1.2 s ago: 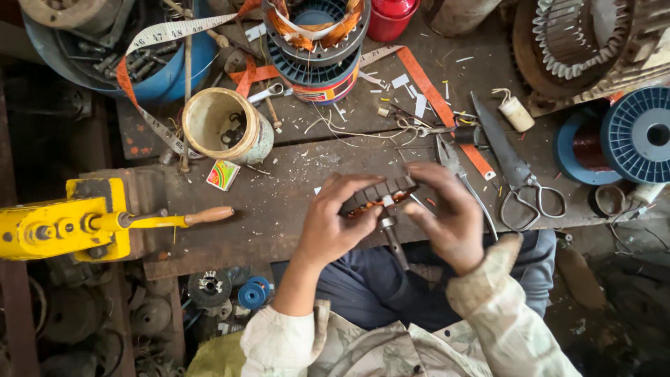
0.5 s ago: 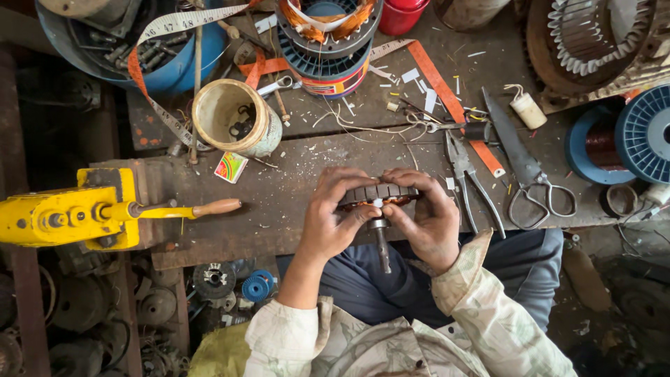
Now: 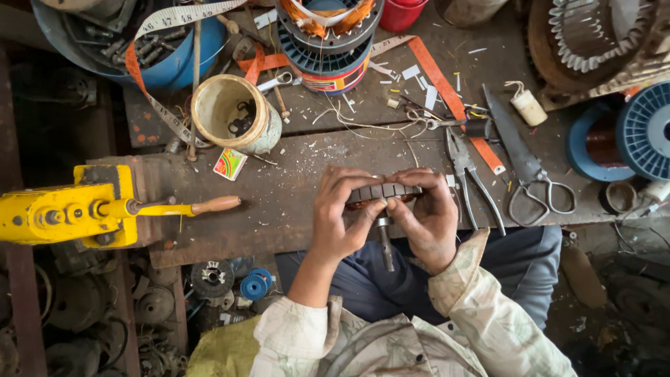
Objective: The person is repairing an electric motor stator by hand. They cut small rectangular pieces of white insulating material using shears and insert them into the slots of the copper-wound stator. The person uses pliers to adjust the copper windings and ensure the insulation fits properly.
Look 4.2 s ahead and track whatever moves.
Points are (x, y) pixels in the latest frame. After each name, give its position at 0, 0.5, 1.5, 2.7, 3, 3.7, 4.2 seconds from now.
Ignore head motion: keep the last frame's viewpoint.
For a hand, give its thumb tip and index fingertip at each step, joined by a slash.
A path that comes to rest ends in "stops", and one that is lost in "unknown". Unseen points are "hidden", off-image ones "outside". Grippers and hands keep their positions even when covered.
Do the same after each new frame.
copper-wound stator with shaft: (382, 194) (389, 204) (393, 237) (399, 227) (399, 227) (384, 215) (390, 202)
left hand: (386, 204)/(374, 183) (395, 219)/(388, 194) (401, 256)/(398, 220) (388, 239)/(386, 222) (387, 241)/(380, 225) (390, 232)/(381, 201) (391, 214)/(383, 187)
right hand: (390, 205)/(404, 183) (397, 216)/(416, 194) (404, 245)/(427, 231) (404, 238)/(420, 235) (408, 235)/(421, 235) (391, 216)/(410, 197) (402, 202)/(414, 184)

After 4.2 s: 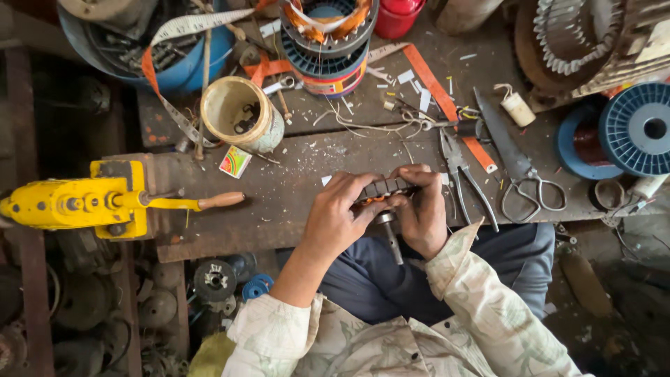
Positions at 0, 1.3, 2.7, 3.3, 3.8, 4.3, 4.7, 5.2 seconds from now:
copper-wound stator with shaft: (383, 194) (385, 192) (377, 198) (382, 217) (393, 203) (389, 201) (391, 194) (393, 202)
left hand: (383, 205)/(375, 178) (392, 208)/(377, 182) (373, 206)/(372, 184) (398, 237)/(371, 204) (383, 206)/(383, 183) (377, 193)/(377, 174) (393, 201)/(391, 170) (393, 215)/(408, 185)
right hand: (395, 195)/(406, 177) (392, 198)/(405, 179) (395, 229)/(384, 211) (439, 212)/(418, 199) (420, 151)/(415, 136) (414, 190)/(412, 171) (407, 202)/(414, 195) (406, 214)/(412, 210)

